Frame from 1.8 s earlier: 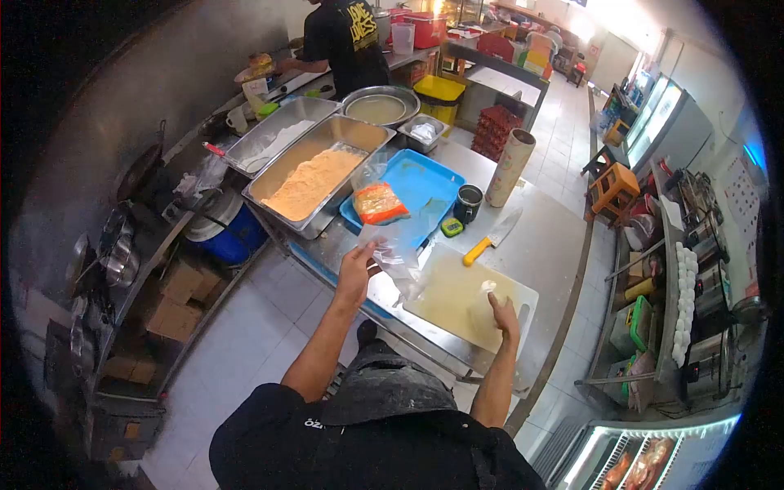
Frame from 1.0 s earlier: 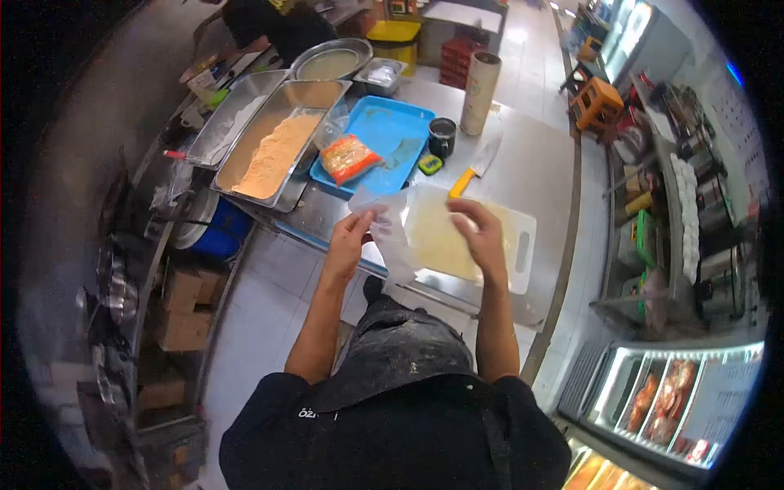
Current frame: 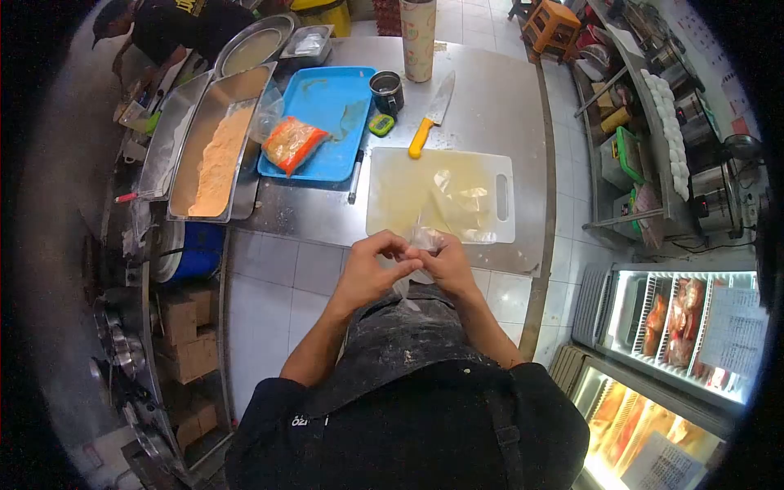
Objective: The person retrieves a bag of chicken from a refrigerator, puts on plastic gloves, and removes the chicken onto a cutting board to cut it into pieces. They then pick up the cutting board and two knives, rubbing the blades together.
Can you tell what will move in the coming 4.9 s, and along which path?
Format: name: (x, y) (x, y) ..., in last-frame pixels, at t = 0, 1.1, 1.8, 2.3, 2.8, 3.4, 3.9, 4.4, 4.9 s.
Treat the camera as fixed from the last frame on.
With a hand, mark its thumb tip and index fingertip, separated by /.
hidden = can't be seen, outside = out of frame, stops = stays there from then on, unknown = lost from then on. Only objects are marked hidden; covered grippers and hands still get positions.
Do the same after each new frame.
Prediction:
clear plastic glove: (419, 247) (370, 210) (389, 222) (401, 214) (409, 220) (413, 209) (403, 193) (393, 194) (402, 212)
left hand: (410, 258)/(400, 244) (401, 254)/(400, 242) (401, 273)/(400, 262) (410, 273)/(411, 265) (413, 280)/(417, 272) (412, 281)/(414, 277) (415, 274)/(415, 267) (414, 266)/(410, 259) (418, 265)/(420, 259)
right hand: (411, 251)/(414, 248) (440, 256)/(439, 233) (413, 226)/(405, 209) (422, 216)/(415, 198) (437, 212)/(403, 203) (437, 201)/(414, 162) (452, 180)/(403, 148) (406, 175)/(392, 145) (373, 224)/(378, 186)

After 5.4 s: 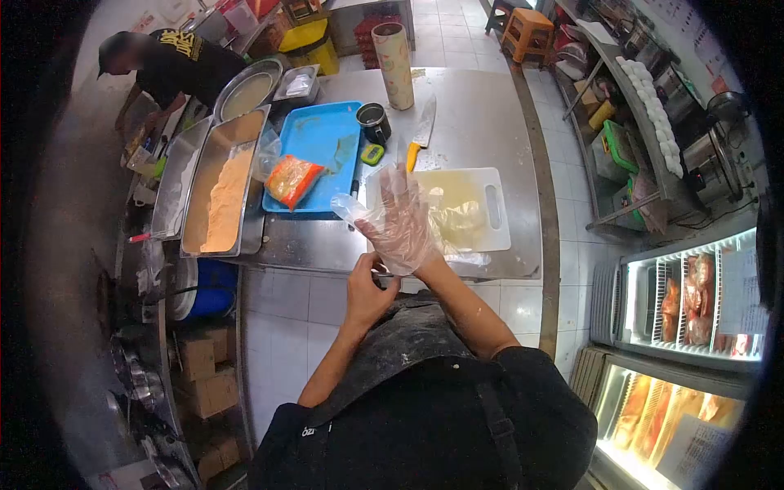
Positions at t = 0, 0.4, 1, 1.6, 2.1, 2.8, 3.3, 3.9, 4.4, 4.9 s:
clear plastic glove: (394, 223) (405, 220) (411, 206) (419, 218) (448, 144) (443, 120) (385, 176) (399, 206) (406, 208) (418, 199)
left hand: (400, 273)/(389, 262) (404, 266)/(400, 269) (428, 265)/(422, 268) (358, 199)/(368, 204) (410, 215)/(378, 182) (397, 231)/(398, 223) (413, 232)/(417, 226) (435, 264)/(435, 253) (423, 256)/(415, 254) (444, 272)/(435, 272)
right hand: (365, 223)/(391, 172) (384, 209)/(405, 169) (408, 180)/(406, 150) (484, 182)/(422, 134) (497, 91)/(460, 66) (457, 53)/(465, 32) (337, 188)/(359, 140) (363, 203)/(373, 164) (423, 171)/(402, 157) (433, 157)/(407, 146)

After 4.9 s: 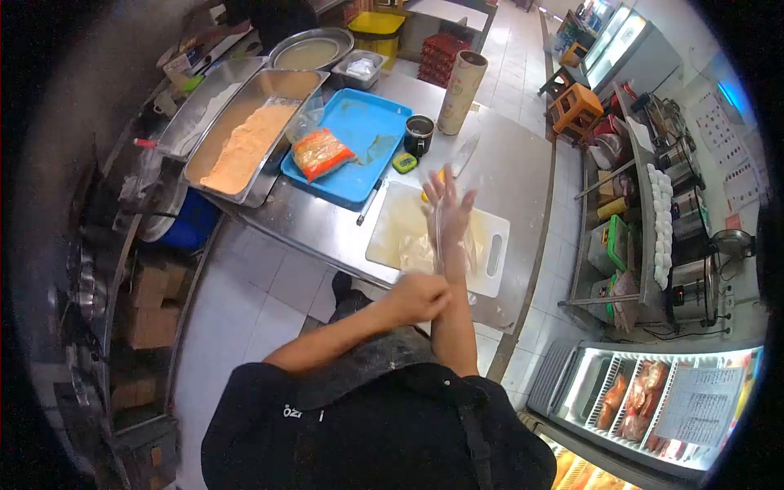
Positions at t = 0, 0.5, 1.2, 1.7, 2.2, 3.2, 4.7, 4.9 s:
clear plastic glove: (431, 251) (431, 251) (438, 255) (443, 267) (399, 266) (421, 260) (404, 220) (402, 213)
left hand: (448, 298)/(439, 294) (431, 267)/(424, 267) (404, 255)/(398, 251) (422, 256)/(415, 250) (401, 258)/(396, 252) (409, 262)/(408, 256) (393, 262)/(405, 242) (401, 247)/(405, 221)
right hand: (477, 192)/(452, 170) (457, 199)/(441, 174) (516, 253)/(502, 240) (459, 293)/(463, 286) (407, 273)/(414, 269) (440, 262)/(445, 255) (382, 266)/(384, 252) (383, 267)/(387, 251)

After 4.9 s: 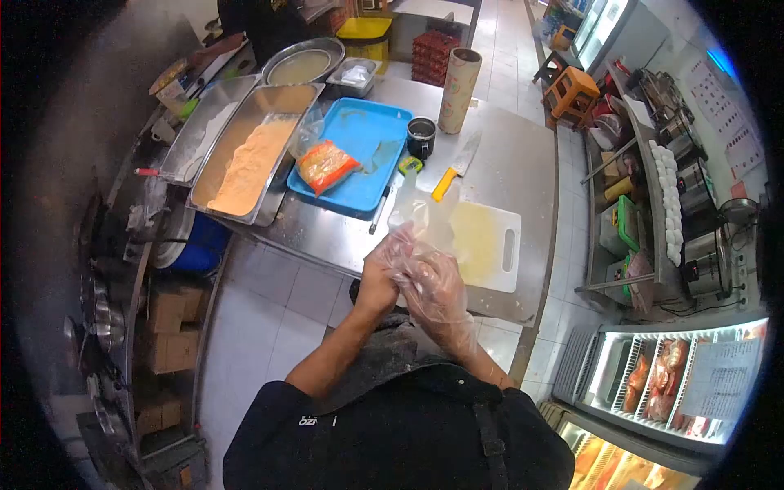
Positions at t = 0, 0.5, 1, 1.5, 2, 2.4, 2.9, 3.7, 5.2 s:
clear plastic glove: (416, 223) (410, 223) (394, 228) (391, 236) (383, 252) (376, 235) (377, 240) (374, 234) (361, 233)
left hand: (418, 256)/(419, 229) (371, 223)/(404, 216) (359, 220)/(390, 209) (345, 222)/(393, 207) (343, 227)/(398, 216) (362, 223)/(388, 211) (376, 236)/(396, 214) (356, 213)/(376, 196) (341, 210)/(374, 172)
right hand: (403, 278)/(405, 262) (401, 273)/(402, 268) (394, 286)/(394, 277) (398, 301)/(396, 291) (393, 311)/(391, 298) (379, 281)/(382, 269) (364, 307)/(364, 299) (375, 295)/(371, 289) (371, 307)/(371, 301)

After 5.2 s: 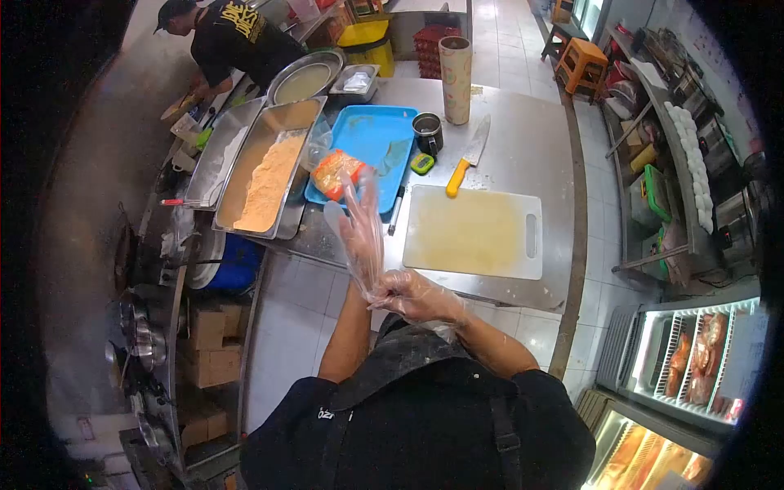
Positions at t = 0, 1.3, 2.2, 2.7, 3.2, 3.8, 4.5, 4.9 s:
yellow-handled knife: (468, 158) (468, 158) (468, 158) (468, 158) (468, 158) (488, 170) (381, 182) (373, 175)
clear and orange bag of chicken: (336, 173) (336, 173) (336, 173) (336, 173) (336, 173) (339, 174) (335, 165) (334, 155)
clear plastic glove: (361, 235) (343, 235) (335, 242) (325, 225) hidden hidden hidden hidden
left hand: (337, 216)/(369, 175) (304, 216)/(334, 183) (300, 224)/(338, 191) (319, 196)/(318, 183) (312, 156)/(314, 149) (310, 140)/(311, 142) (325, 132)/(327, 136) (327, 134)/(330, 133)
right hand: (380, 306)/(380, 301) (378, 295)/(392, 259) (373, 302)/(379, 300) (343, 256)/(353, 237) (357, 205)/(356, 201) (479, 190)/(486, 186) (410, 217)/(402, 198) (396, 206)/(384, 183)

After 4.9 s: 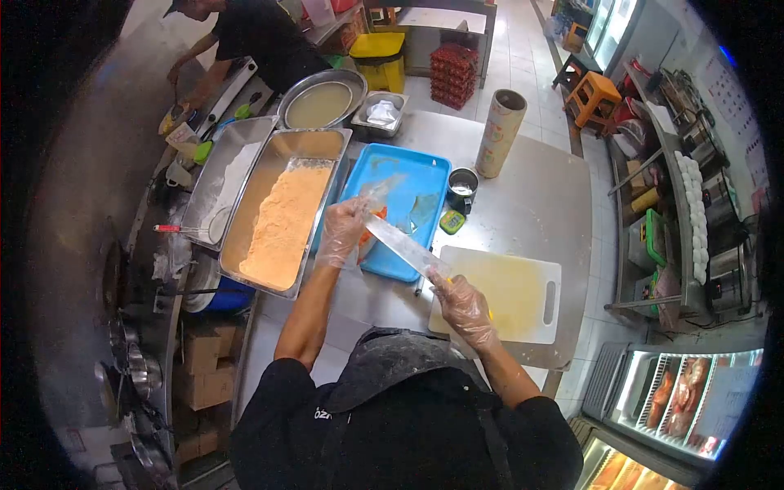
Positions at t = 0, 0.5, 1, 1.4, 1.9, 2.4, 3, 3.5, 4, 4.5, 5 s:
yellow-handled knife: (423, 261) (356, 214) (531, 263) (511, 264) stops
clear and orange bag of chicken: (371, 220) (368, 248) (340, 261) (348, 244) (358, 270) (358, 273) (389, 274) (388, 276) (389, 270) (393, 259) (389, 261)
left hand: (369, 203)/(372, 199) (351, 220)/(357, 219) (307, 230)/(317, 235) (334, 227)/(327, 234) (297, 229)/(307, 230) (333, 238)/(335, 241) (393, 295)/(359, 257) (389, 300)/(363, 257) (384, 296)/(362, 252) (383, 287)/(364, 236) (384, 277)/(360, 240)
right hand: (443, 294)/(435, 272) (388, 239)/(380, 223) (531, 278)/(534, 275) (402, 248)/(398, 230) (369, 277)/(372, 273) (366, 265)/(371, 259) (412, 267)/(402, 263) (401, 261)/(399, 256) (412, 254)/(406, 247) (405, 255)/(399, 247) (397, 257)/(401, 257)

